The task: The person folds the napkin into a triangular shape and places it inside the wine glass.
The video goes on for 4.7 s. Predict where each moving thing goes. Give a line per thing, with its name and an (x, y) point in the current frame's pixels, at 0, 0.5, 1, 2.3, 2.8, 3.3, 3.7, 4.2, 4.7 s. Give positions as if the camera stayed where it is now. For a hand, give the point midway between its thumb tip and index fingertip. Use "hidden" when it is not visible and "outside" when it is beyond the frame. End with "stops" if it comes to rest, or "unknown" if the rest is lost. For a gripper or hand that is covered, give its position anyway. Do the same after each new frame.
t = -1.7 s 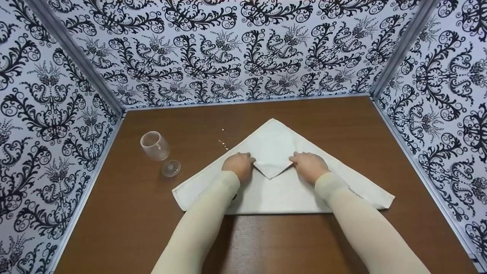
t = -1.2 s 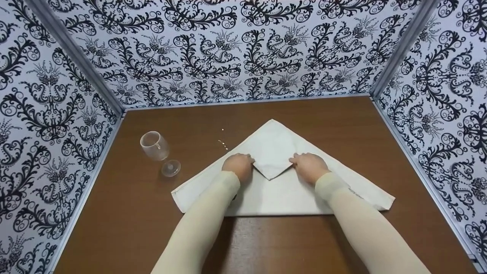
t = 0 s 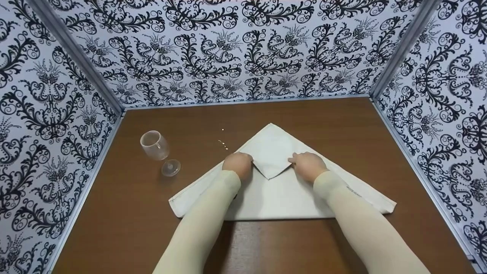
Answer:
left hand: (250, 166) (248, 161) (250, 163) (251, 159) (252, 159) (250, 158) (251, 154) (251, 159) (250, 149)
right hand: (292, 164) (292, 157) (292, 161) (291, 157) (291, 156) (291, 154) (289, 152) (289, 158) (290, 149)

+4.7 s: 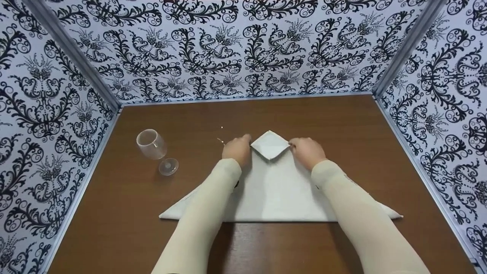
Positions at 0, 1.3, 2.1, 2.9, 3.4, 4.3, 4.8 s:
left hand: (250, 148) (254, 156) (254, 151) (254, 152) (252, 159) (253, 185) (254, 184)
right hand: (291, 149) (291, 154) (290, 151) (293, 154) (294, 155) (296, 182) unknown

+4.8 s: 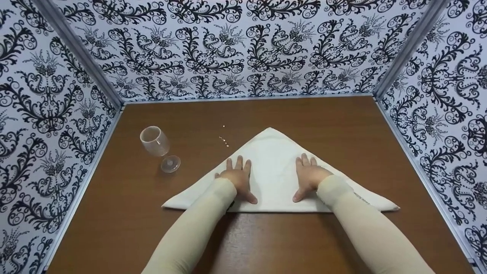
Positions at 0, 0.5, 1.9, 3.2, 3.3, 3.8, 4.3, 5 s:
white cloth napkin: (273, 180) (273, 180) (273, 173) (272, 171) (272, 171) (272, 168) (271, 165) (270, 162)

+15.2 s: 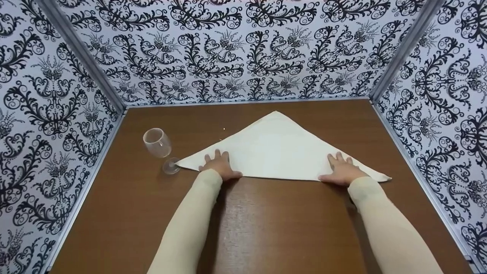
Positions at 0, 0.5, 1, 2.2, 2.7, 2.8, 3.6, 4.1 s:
left hand: (236, 165) (245, 166) (251, 165) (249, 162) (250, 163) (253, 163) (260, 166) (259, 164)
right hand: (325, 168) (325, 164) (318, 166) (316, 167) (317, 167) (316, 163) (312, 168) (311, 169)

